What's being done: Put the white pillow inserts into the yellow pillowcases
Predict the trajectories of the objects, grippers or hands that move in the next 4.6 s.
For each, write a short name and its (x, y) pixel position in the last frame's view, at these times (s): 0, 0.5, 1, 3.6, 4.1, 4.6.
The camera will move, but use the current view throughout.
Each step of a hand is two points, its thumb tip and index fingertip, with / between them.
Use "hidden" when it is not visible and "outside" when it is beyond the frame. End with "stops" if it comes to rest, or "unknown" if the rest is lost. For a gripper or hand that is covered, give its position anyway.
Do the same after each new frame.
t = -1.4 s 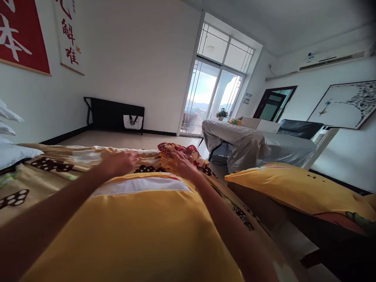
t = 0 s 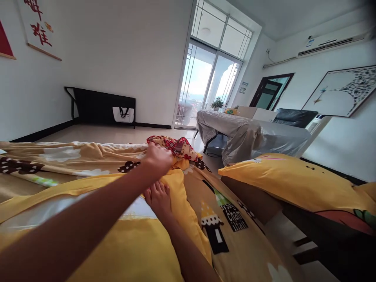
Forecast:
yellow pillowcase: (120, 239) (143, 245) (145, 239) (151, 247) (147, 245) (146, 245)
white pillow insert: (56, 209) (56, 209) (56, 209) (98, 210) (102, 218) (98, 219)
left hand: (161, 165)/(162, 161) (162, 196)/(163, 185) (161, 196)/(161, 187) (192, 192)/(188, 184) (176, 191)/(181, 185) (172, 187)/(175, 180)
right hand: (146, 191)/(148, 183) (170, 184)/(167, 183) (165, 182)/(167, 182) (177, 186)/(171, 177) (184, 181)/(179, 181) (180, 182)/(175, 178)

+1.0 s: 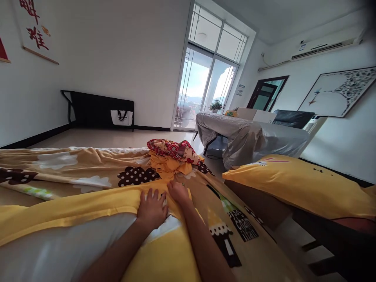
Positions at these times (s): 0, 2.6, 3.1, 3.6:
yellow pillowcase: (150, 255) (158, 266) (154, 264) (152, 263)
white pillow insert: (68, 247) (90, 227) (93, 238) (92, 239)
left hand: (167, 205)/(165, 195) (199, 199)/(194, 191) (183, 200)/(187, 192) (178, 194)/(180, 187)
right hand: (169, 189)/(171, 188) (184, 195)/(177, 185) (191, 188)/(186, 188) (186, 190)/(181, 185)

